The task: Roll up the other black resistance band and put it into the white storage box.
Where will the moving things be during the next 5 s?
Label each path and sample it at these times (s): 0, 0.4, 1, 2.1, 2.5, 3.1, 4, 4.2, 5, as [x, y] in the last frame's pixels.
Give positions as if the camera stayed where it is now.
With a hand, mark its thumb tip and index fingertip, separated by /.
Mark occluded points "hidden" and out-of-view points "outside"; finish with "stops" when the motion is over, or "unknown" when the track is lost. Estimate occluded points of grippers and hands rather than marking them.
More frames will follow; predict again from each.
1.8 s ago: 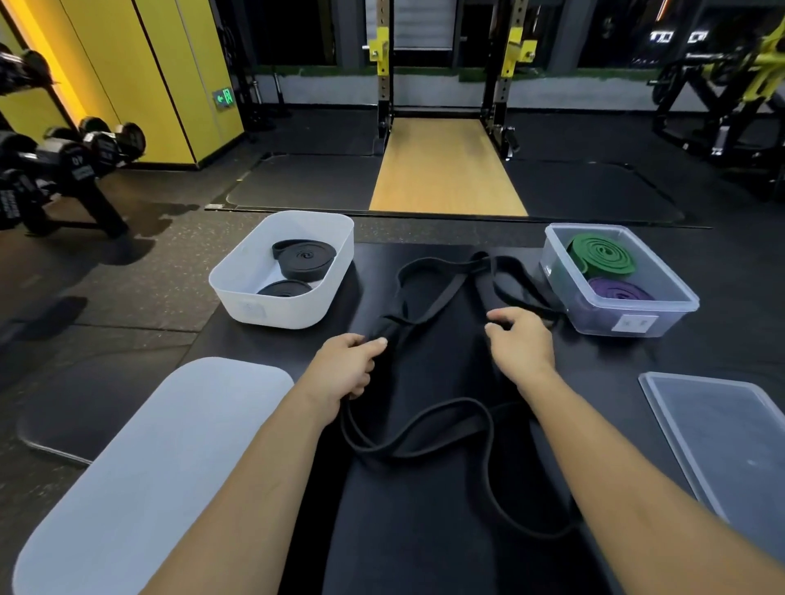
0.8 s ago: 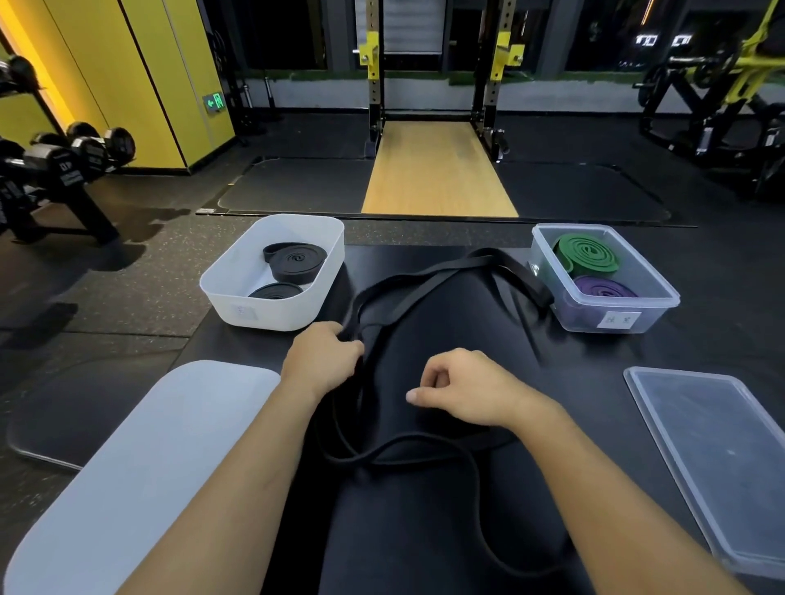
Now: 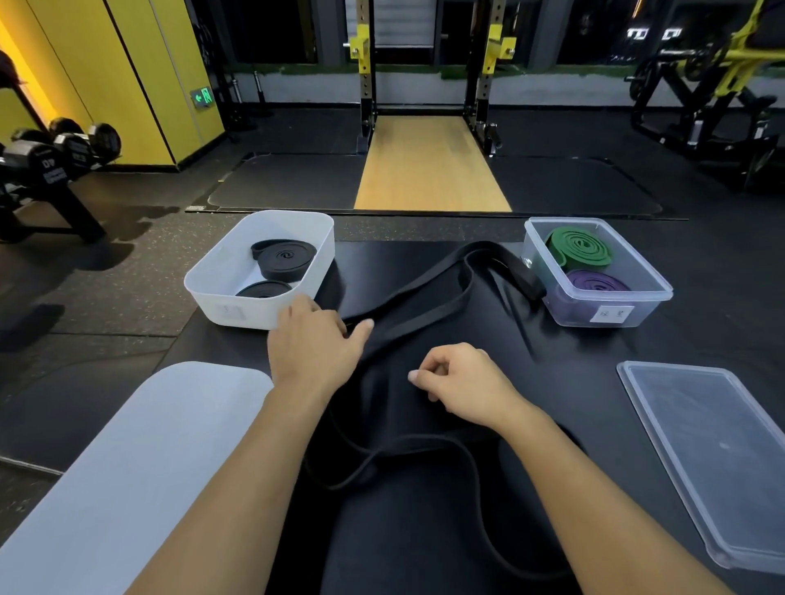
long black resistance band: [374, 343] [380, 336] [365, 322] [387, 301] [380, 287] [393, 285] [399, 297] [403, 307] [404, 300]
left hand: [366, 320]/[346, 336] [362, 341]/[368, 328] [341, 332]/[340, 322] [370, 319]/[357, 317] [338, 302]/[328, 307] [373, 301]/[365, 293] [378, 298]/[370, 305] [387, 317]/[382, 315] [373, 261]/[383, 255]
right hand: [412, 370]/[421, 384] [452, 338]/[459, 329] [458, 342]/[460, 337] [474, 312]/[491, 317] [508, 299]/[506, 300] [508, 300]/[513, 285] [511, 303]/[510, 297] [505, 302]/[508, 298] [501, 295]/[500, 284]

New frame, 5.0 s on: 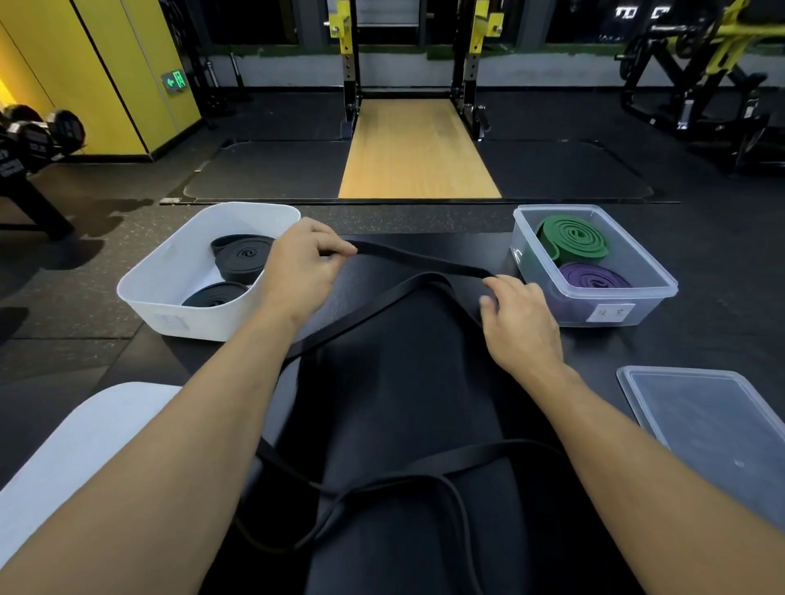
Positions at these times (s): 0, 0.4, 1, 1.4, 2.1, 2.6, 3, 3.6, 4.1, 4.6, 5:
long black resistance band: [380, 302] [384, 297] [381, 282] [384, 285] [378, 282] [383, 291] [366, 287] [373, 308] [358, 342] [334, 358] [323, 364]
left hand: [343, 260]/[354, 252] [374, 317]/[361, 285] [361, 291]/[352, 295] [361, 294]/[353, 294] [368, 313]/[369, 297] [365, 302]/[364, 308] [348, 296]/[353, 284] [376, 314]/[367, 308] [334, 358]/[344, 340] [320, 355]/[318, 344] [316, 355]/[311, 341]
right hand: [488, 294]/[487, 281] [452, 315]/[477, 281] [474, 299]/[484, 297] [471, 309]/[483, 311] [477, 304]/[472, 291] [475, 296]/[480, 291] [497, 294]/[492, 287] [383, 304]/[373, 298] [396, 304]/[395, 280] [361, 349]/[349, 346] [333, 347]/[332, 332]

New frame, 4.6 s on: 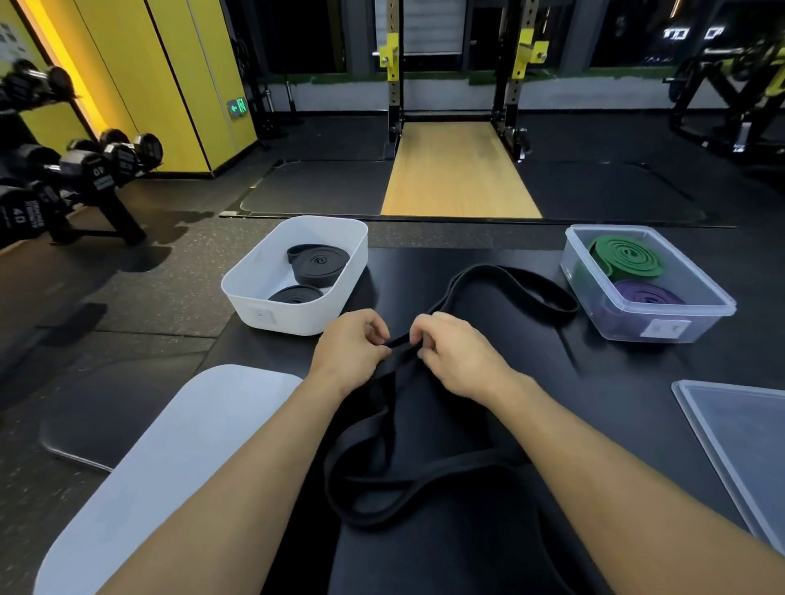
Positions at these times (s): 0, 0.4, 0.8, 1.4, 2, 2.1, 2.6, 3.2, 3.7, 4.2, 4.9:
long black resistance band: [400, 356] [390, 360] [389, 370] [393, 388] [383, 406] [385, 412] [393, 418] [399, 420] [379, 427] [369, 425] [382, 444]
left hand: [386, 352]/[386, 342] [384, 352]/[381, 339] [382, 361]/[378, 352] [379, 367]/[373, 370] [377, 411]/[402, 397] [387, 403]/[399, 403] [398, 394]/[386, 405] [430, 384]/[413, 411] [392, 403]/[377, 398] [363, 393]/[336, 393] [369, 418]/[350, 418]
right hand: [424, 349]/[414, 345] [400, 345]/[399, 332] [399, 378]/[402, 376] [402, 377]/[410, 378] [399, 373]/[388, 391] [407, 389]/[388, 399] [412, 399]/[389, 404] [399, 432]/[397, 446] [389, 445]/[384, 441] [423, 480]/[407, 485] [442, 422]/[440, 396]

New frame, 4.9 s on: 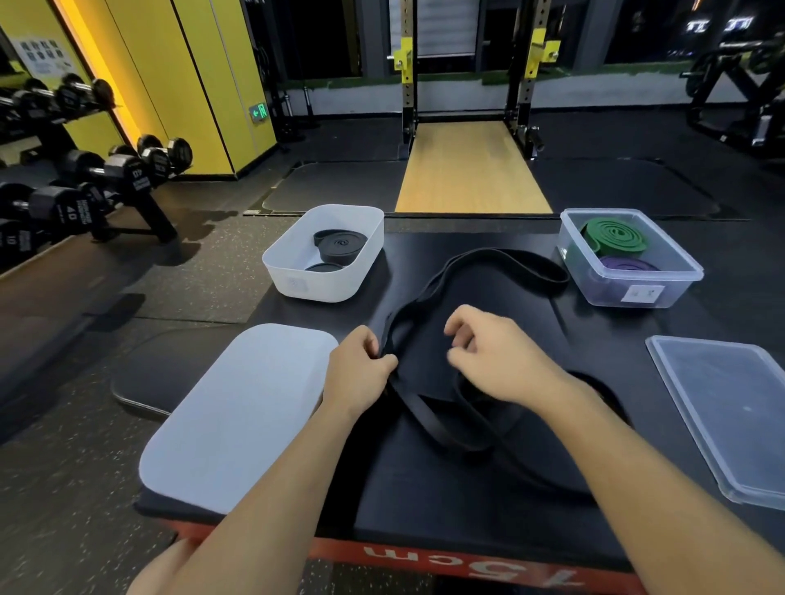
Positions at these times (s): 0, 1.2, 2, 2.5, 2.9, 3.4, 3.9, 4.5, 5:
long black resistance band: [397, 380] [396, 387] [404, 394] [409, 395] [410, 391] [410, 388] [419, 410] [434, 420] [421, 405]
left hand: [386, 361]/[371, 359] [386, 366]/[371, 361] [395, 367]/[377, 364] [400, 361]/[393, 325] [385, 346]/[404, 333] [385, 330]/[386, 321] [410, 376]/[407, 333] [396, 381]/[419, 354] [375, 364]/[394, 361]
right hand: [444, 354]/[444, 335] [479, 354]/[466, 343] [475, 427]/[454, 370] [437, 407]/[423, 401] [433, 411]/[422, 399] [435, 409]/[427, 392] [439, 417]/[428, 414] [480, 433]/[457, 410] [496, 418]/[470, 412]

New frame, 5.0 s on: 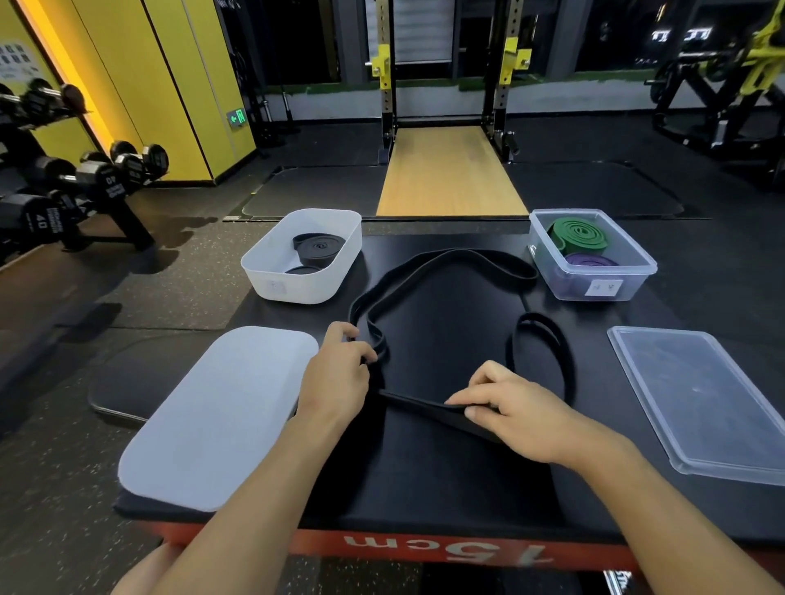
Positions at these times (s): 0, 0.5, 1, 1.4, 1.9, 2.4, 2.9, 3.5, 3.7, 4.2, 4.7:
long black resistance band: [399, 399] [431, 420] [448, 414] [471, 430] [455, 423] [349, 417] [341, 396] [337, 388] [335, 389] [339, 385] [371, 341]
left hand: [354, 361]/[372, 359] [457, 430]/[448, 400] [428, 412]/[444, 404] [469, 425]/[473, 411] [425, 422]/[439, 416] [503, 439]/[504, 429] [489, 432]/[491, 429] [475, 430]/[495, 412] [475, 433]/[493, 415] [474, 461]/[479, 408] [340, 381]/[350, 365]
right hand: [468, 408]/[445, 403] [469, 419]/[458, 416] [486, 432]/[474, 415] [486, 441]/[479, 419] [524, 440]/[493, 418] [540, 459]/[504, 422] [549, 396]/[538, 389] [555, 366]/[551, 359] [572, 373]/[557, 361] [546, 403]/[517, 387] [540, 404]/[528, 404]

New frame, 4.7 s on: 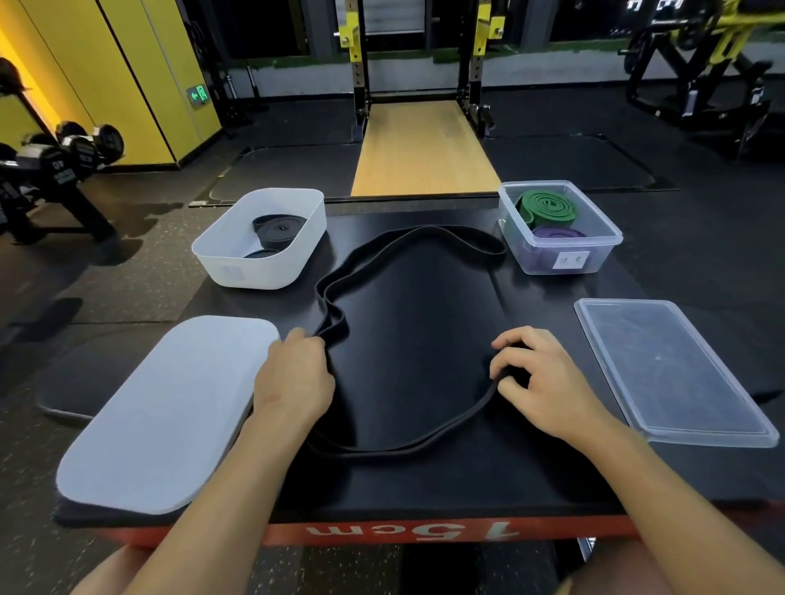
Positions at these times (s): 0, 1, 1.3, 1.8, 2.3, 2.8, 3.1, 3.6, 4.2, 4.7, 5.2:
long black resistance band: [331, 325] [365, 275] [366, 279] [372, 294] stops
left hand: [300, 368]/[312, 351] [379, 319]/[376, 285] [371, 383]/[359, 330] [349, 365]/[353, 350] [395, 431]/[414, 402] [387, 410]/[394, 410] [410, 439]/[428, 408] [422, 417]/[416, 409] [431, 432]/[431, 415] [424, 429]/[436, 414] [437, 431]/[429, 414]
right hand: [506, 381]/[493, 382] [428, 371]/[409, 364] [425, 377]/[406, 371] [418, 409]/[399, 398] [447, 415]/[426, 389] [451, 420]/[422, 398] [448, 419]/[435, 405] [446, 409]/[438, 386] [452, 412]/[434, 385] [436, 399]/[434, 387] [447, 405]/[433, 400]

